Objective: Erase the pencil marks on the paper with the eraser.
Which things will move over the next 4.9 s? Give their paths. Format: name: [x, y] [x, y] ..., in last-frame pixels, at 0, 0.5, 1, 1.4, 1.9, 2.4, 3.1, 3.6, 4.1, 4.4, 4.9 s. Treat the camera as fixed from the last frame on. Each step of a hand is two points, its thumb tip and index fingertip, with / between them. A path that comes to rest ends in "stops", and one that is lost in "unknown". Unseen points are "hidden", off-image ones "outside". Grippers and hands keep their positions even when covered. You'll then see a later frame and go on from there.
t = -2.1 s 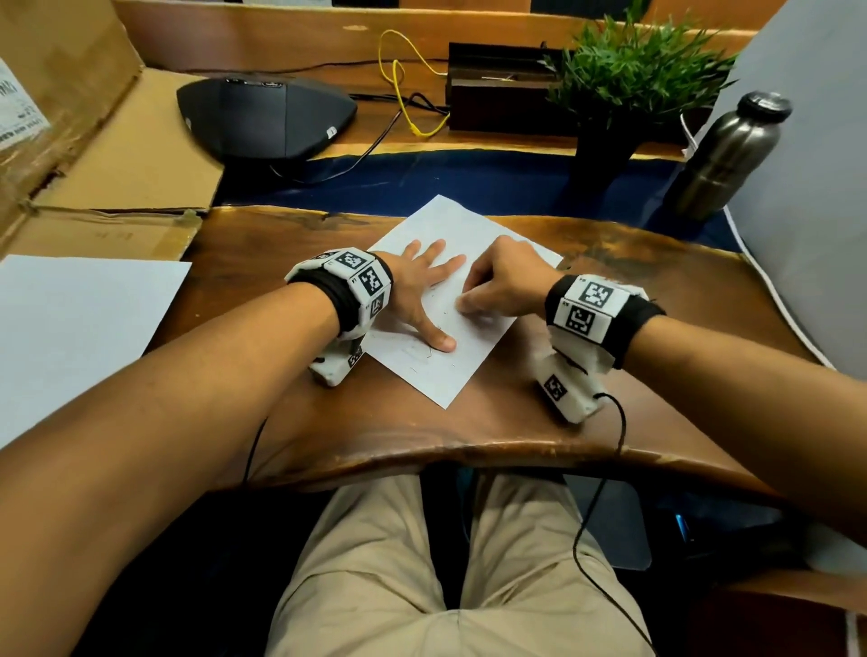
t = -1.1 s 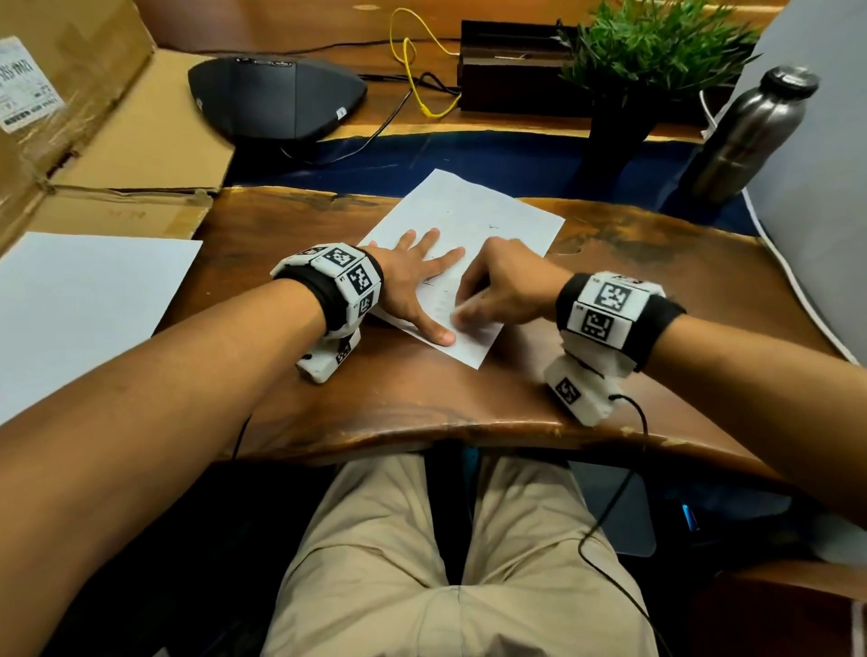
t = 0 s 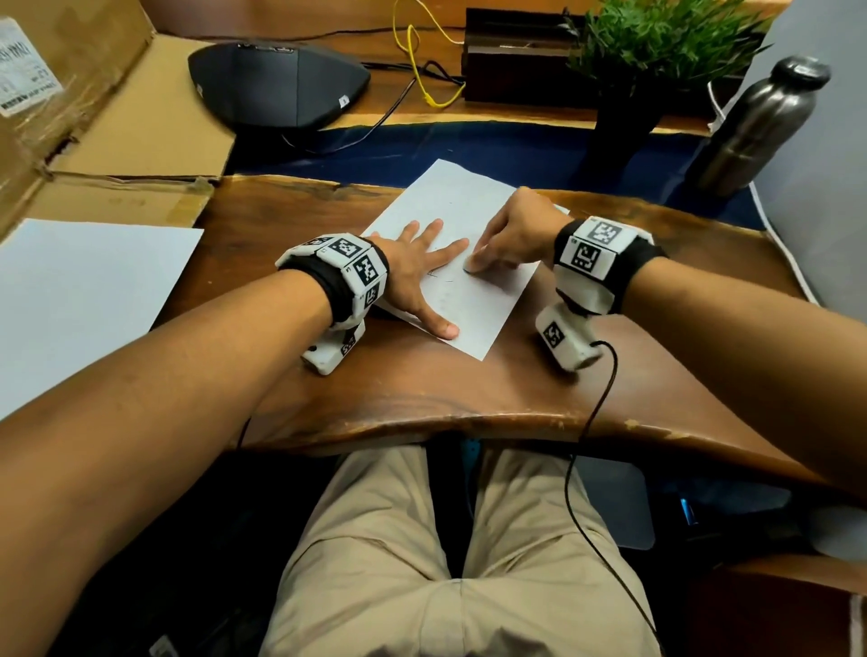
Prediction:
white paper sheet with faint pencil marks: [462, 255] [460, 255] [459, 247] [460, 245] [458, 235] [459, 254] [451, 248] [464, 257] [502, 292] stops
white eraser in a printed sleeve: [470, 267] [451, 303] hidden hidden hidden [481, 276] [482, 277] [482, 281] hidden hidden hidden
left hand: [456, 336]/[465, 241] [454, 337]/[463, 240] [456, 336]/[461, 243] [456, 337]/[462, 245] [455, 339]/[461, 244] [441, 273]/[443, 222] [489, 409]/[521, 348] [429, 319]/[438, 253] [428, 290]/[422, 235] [422, 343]/[425, 254] [425, 345]/[422, 252]
right hand: [465, 268]/[474, 258] [450, 300]/[457, 290] [447, 286]/[455, 277] [442, 295]/[449, 285] [437, 295]/[442, 289] [475, 275]/[488, 273] [475, 276]/[489, 274] [478, 280]/[491, 278] [471, 309]/[478, 303] [416, 291]/[424, 279] [424, 321]/[425, 311]

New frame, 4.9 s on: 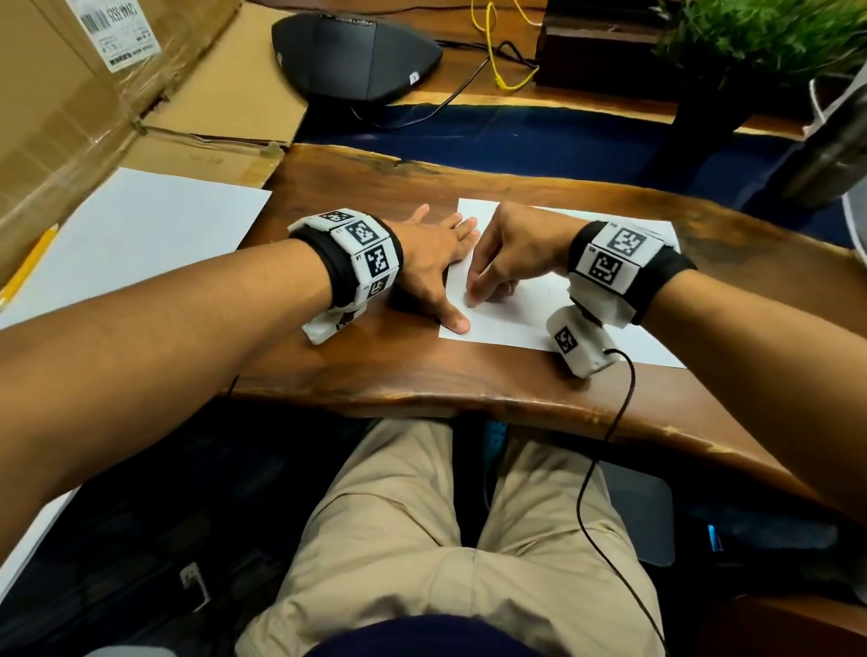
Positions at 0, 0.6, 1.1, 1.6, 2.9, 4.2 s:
white eraser in a printed sleeve: hidden hidden hidden [480, 284] [527, 282] [518, 276]
left hand: [467, 325]/[475, 234] [467, 324]/[471, 227] [468, 325]/[473, 227] [468, 326]/[473, 228] [475, 291]/[497, 231] [466, 324]/[490, 228]
right hand: [470, 301]/[471, 291] [472, 309]/[476, 298] [479, 297]/[483, 287] [482, 284]/[487, 274] [525, 287]/[530, 280] [516, 276]/[527, 270]

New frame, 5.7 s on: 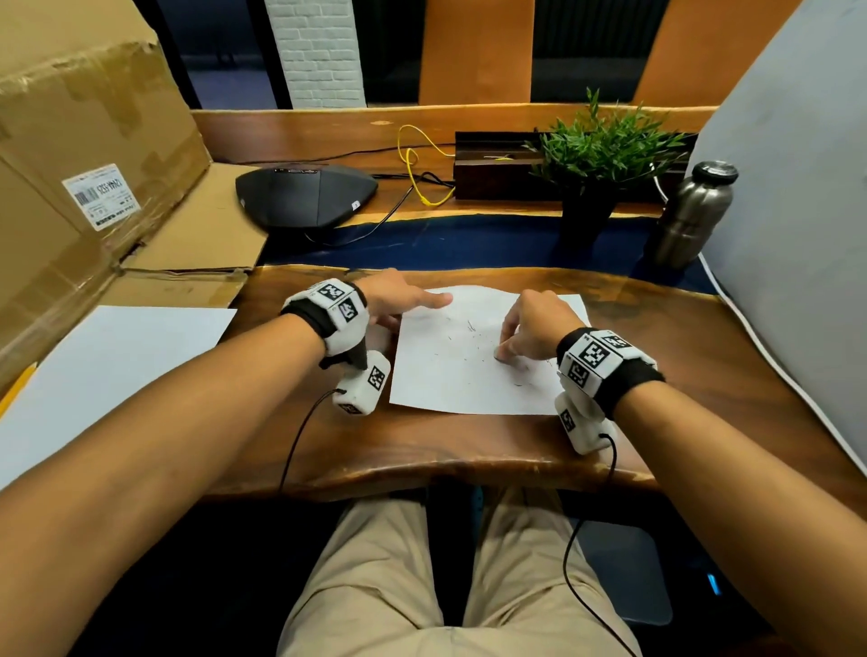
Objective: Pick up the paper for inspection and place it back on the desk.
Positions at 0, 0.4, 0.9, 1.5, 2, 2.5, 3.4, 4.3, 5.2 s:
white paper sheet with faint pencil marks: [485, 350] [482, 337] [475, 286] [483, 266] [463, 247] [435, 285] [429, 269] [445, 335] [448, 332]
white eraser in a printed sleeve: hidden hidden [574, 275] [567, 294] [568, 248] [536, 241] [543, 308] hidden hidden
left hand: [451, 296]/[416, 295] [421, 319]/[429, 297] [385, 282]/[388, 256] [400, 287]/[407, 276] [362, 229]/[376, 237] [351, 258]/[368, 254] [355, 255]/[354, 244] [430, 378]/[452, 329] [423, 346]/[413, 284]
right hand: [495, 352]/[504, 347] [508, 330]/[518, 326] [575, 274]/[581, 271] [565, 294]/[570, 284] [564, 251]/[567, 248] [528, 236]/[539, 237] [521, 302]/[526, 302] [443, 364]/[451, 356] [474, 346]/[487, 344]

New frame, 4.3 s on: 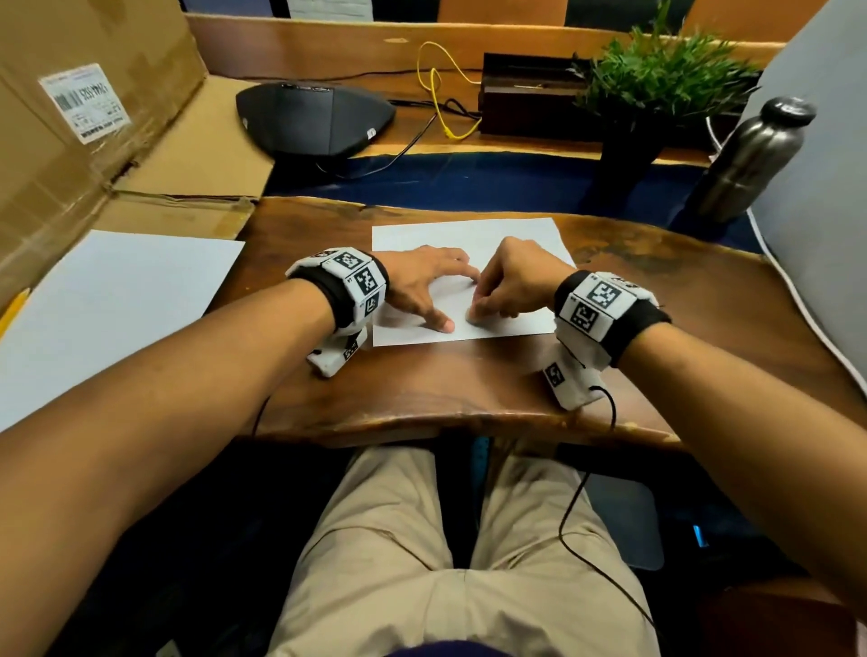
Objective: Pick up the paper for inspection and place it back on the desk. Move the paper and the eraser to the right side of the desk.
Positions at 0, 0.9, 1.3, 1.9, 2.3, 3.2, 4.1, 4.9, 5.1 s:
white paper sheet with faint pencil marks: [471, 282] [475, 279] [481, 274] [478, 249] [515, 132] [505, 175] [764, 308] [744, 320] [744, 320]
white eraser in a printed sleeve: hidden hidden [504, 296] [517, 301] [528, 305] [612, 216] hidden [739, 310] [763, 316]
left hand: [454, 326]/[478, 276] [449, 292]/[438, 225] [440, 280]/[425, 253] [413, 239]/[418, 231] [400, 154]/[415, 138] [400, 164]/[407, 157] [656, 308]/[664, 301] [670, 339]/[680, 290] [536, 275]/[526, 237]
right hand: [469, 312]/[478, 304] [503, 295]/[515, 294] [502, 295]/[515, 293] [509, 292]/[521, 293] [511, 297]/[514, 303] [589, 187]/[596, 198] [774, 218]/[784, 206] [732, 331]/[742, 287] [755, 321]/[772, 287]

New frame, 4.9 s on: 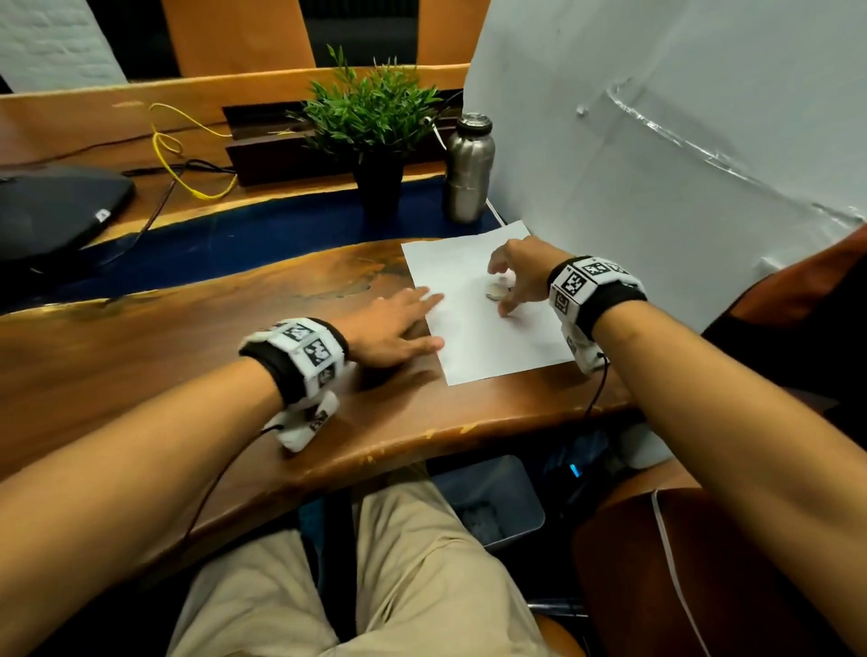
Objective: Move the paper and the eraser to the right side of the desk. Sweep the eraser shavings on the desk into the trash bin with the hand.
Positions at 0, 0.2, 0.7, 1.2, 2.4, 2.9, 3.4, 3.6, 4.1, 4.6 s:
left hand: [441, 341]/[442, 293] [300, 326]/[293, 286] [299, 450]/[263, 369] [279, 336]/[268, 289] [339, 418]/[338, 352] [193, 361]/[141, 326] [303, 372]/[292, 316] [155, 360]/[74, 335] [274, 340]/[238, 297] [226, 327]/[198, 296]
right hand: [495, 313]/[494, 273] [497, 303]/[503, 271] [531, 341]/[539, 343] [557, 348]/[560, 377] unknown

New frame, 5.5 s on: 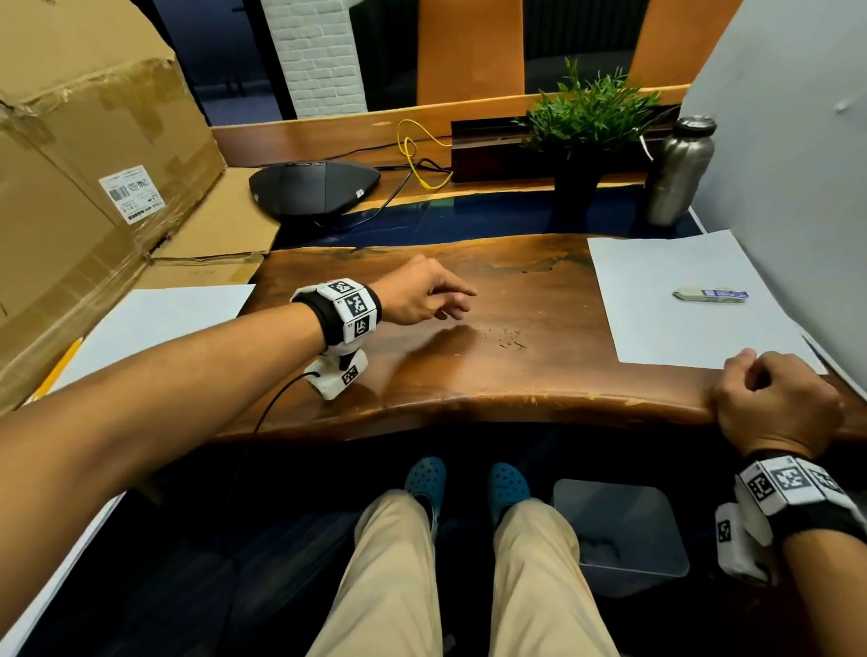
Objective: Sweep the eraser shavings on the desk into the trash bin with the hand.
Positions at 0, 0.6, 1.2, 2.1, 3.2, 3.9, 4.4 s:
left hand: [454, 299]/[473, 288] [460, 349]/[435, 303] [391, 382]/[328, 345] [528, 396]/[457, 337] [526, 327]/[501, 285] [444, 379]/[388, 334] [579, 402]/[476, 349]

